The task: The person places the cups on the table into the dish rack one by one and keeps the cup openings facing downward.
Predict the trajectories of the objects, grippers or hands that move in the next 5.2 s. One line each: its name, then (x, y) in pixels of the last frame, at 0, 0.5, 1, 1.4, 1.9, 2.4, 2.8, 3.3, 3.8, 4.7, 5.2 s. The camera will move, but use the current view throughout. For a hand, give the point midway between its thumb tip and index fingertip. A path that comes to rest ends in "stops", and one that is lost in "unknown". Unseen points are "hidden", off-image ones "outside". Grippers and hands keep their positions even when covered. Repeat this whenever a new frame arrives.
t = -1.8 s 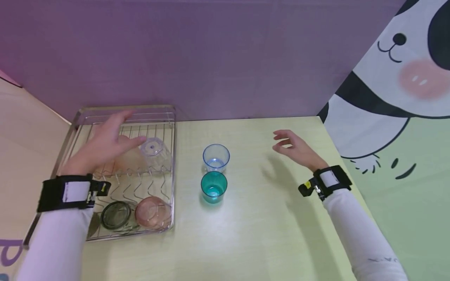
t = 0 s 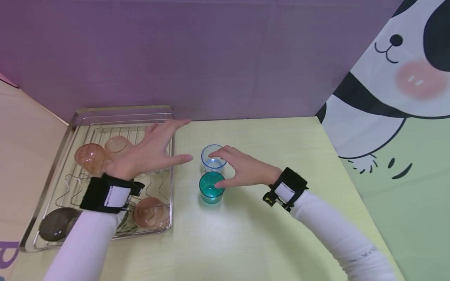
teal plastic cup: (212, 187) (212, 187) (208, 189) (208, 190) (210, 191) (212, 178) (220, 166) (230, 153) (235, 145) (227, 142) (219, 144)
right hand: (214, 171) (203, 189) (203, 191) (204, 192) (205, 191) (212, 175) (222, 162) (235, 148) (244, 138) (238, 134) (230, 136)

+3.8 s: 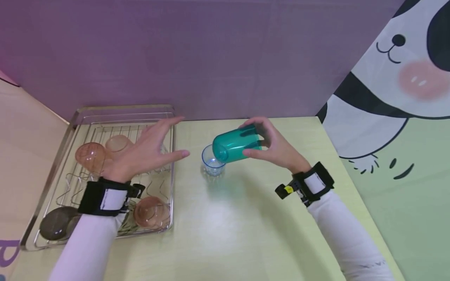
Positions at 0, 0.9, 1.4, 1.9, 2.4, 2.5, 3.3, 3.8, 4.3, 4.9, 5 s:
teal plastic cup: (236, 144) (228, 141) (221, 144) (219, 145) (217, 145) (216, 145) (211, 142) (192, 132) (178, 129) (160, 119) (158, 118)
left hand: (187, 134) (207, 140) (216, 142) (221, 146) (220, 148) (220, 147) (213, 143) (191, 133) (178, 129) (160, 119) (159, 118)
right hand: (245, 137) (239, 134) (232, 136) (228, 136) (228, 137) (228, 137) (227, 136) (242, 130) (251, 131) (263, 135) (264, 136)

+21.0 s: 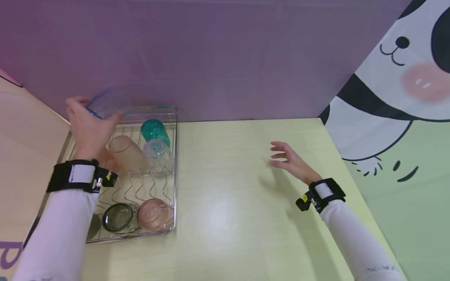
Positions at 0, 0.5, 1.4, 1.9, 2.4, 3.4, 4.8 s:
clear blue plastic cup: (110, 105) (110, 116) (112, 124) (114, 126) (116, 128) (116, 132) (117, 134)
left hand: (106, 103) (103, 112) (106, 120) (110, 123) (114, 125) (116, 128) unknown
right hand: (272, 152) (269, 155) (266, 157) stops

